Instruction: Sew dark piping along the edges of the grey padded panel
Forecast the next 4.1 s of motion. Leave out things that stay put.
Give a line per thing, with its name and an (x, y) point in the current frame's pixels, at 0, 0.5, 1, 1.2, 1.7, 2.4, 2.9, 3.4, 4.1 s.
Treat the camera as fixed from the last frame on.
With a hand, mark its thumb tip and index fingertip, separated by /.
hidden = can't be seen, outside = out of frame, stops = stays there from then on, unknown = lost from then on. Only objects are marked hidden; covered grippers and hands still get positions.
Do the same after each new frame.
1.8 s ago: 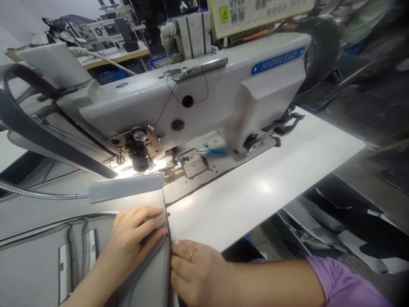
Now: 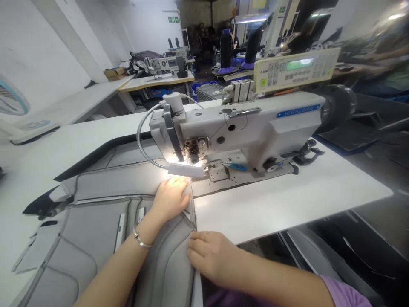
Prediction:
grey padded panel: (105, 222) (107, 224) (109, 219) (110, 216) (116, 202) (125, 186) (124, 195) (125, 193) (127, 191)
grey piping strip: hidden hidden (200, 279) (200, 275) (195, 260) (192, 234) (192, 238) (195, 252) (195, 251)
left hand: (187, 191)/(190, 183) (188, 191)/(190, 182) (188, 189)/(190, 181) (187, 192)/(190, 190) (187, 192)/(191, 190) (183, 179)/(182, 184) (188, 192)/(184, 188) (189, 182)/(188, 182) (189, 186)/(191, 182)

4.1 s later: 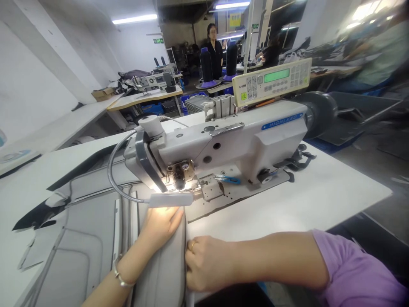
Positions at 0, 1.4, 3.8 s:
grey padded panel: (105, 230) (109, 227) (86, 224)
grey piping strip: (190, 297) (185, 293) (182, 271)
left hand: (180, 210)/(183, 204) (179, 244)/(185, 226) (117, 248)/(134, 231)
right hand: (190, 268)/(200, 274) (187, 265)/(193, 268) (169, 289)/(165, 286)

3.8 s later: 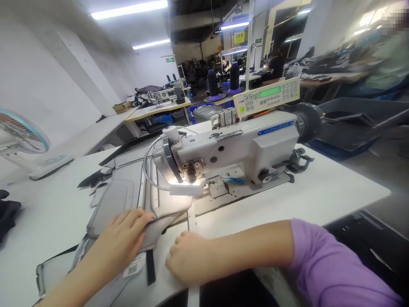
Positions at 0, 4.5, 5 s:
grey padded panel: (121, 209) (128, 224) (133, 221)
grey piping strip: (193, 256) (193, 273) (191, 267)
right hand: (182, 268)/(179, 267) (195, 238)/(198, 243) (193, 232)/(194, 234)

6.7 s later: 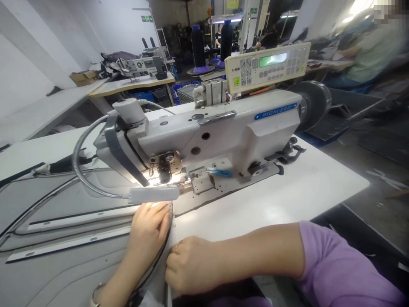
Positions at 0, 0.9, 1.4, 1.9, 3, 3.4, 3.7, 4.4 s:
grey padded panel: (73, 243) (57, 251) (13, 275) (31, 266) (62, 253) (67, 245) (73, 238) (79, 231)
grey piping strip: (169, 293) (176, 275) outside (175, 273) (171, 290) (171, 282) (172, 276) (174, 262)
left hand: (168, 214)/(171, 210) (168, 194)/(167, 202) (105, 263)/(148, 233) (129, 259)/(164, 227) (159, 216)/(172, 200) (161, 206)/(169, 203) (164, 210)/(170, 209) (159, 208)/(166, 206)
right hand: (171, 274)/(180, 276) (177, 245)/(178, 249) (134, 305)/(162, 270) outside (172, 270)/(180, 271) (173, 255)/(179, 258) (173, 246)/(179, 250) (175, 230)/(177, 233)

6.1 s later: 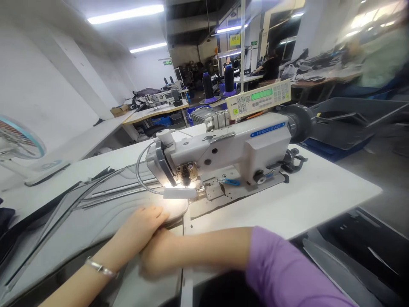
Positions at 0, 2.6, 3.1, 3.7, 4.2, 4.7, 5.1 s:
grey padded panel: (93, 226) (118, 229) (124, 222) (99, 268) outside (114, 276) (117, 267)
grey piping strip: (187, 277) (193, 275) (191, 274) outside outside outside outside
left hand: (153, 220)/(162, 223) (177, 218)/(185, 213) (182, 212)/(187, 209) (185, 203)/(187, 198) (176, 221)/(180, 220) (188, 229)/(190, 219) (187, 230)/(190, 221)
right hand: (145, 268)/(153, 258) (192, 238)/(195, 243) (189, 238)/(190, 239) (186, 300)/(181, 286) outside unknown

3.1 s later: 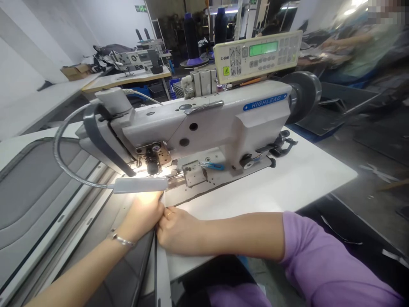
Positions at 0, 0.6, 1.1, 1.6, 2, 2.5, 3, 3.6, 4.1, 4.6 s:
grey padded panel: (67, 222) (29, 284) outside (51, 293) (52, 285) (63, 266) (67, 249) (69, 227) (70, 227) (68, 234)
grey piping strip: (162, 273) outside outside outside outside outside outside (171, 266) (171, 261) (180, 281)
left hand: (156, 201)/(163, 196) (160, 191)/(165, 184) (146, 215)/(152, 212) (162, 222)/(167, 209) (162, 222)/(166, 210) (163, 216)/(165, 207) (165, 213)/(165, 211) (164, 200)/(162, 204) (160, 200)/(163, 198) (159, 218)/(164, 206)
right hand: (164, 230)/(165, 230) (158, 297)/(153, 282) unknown

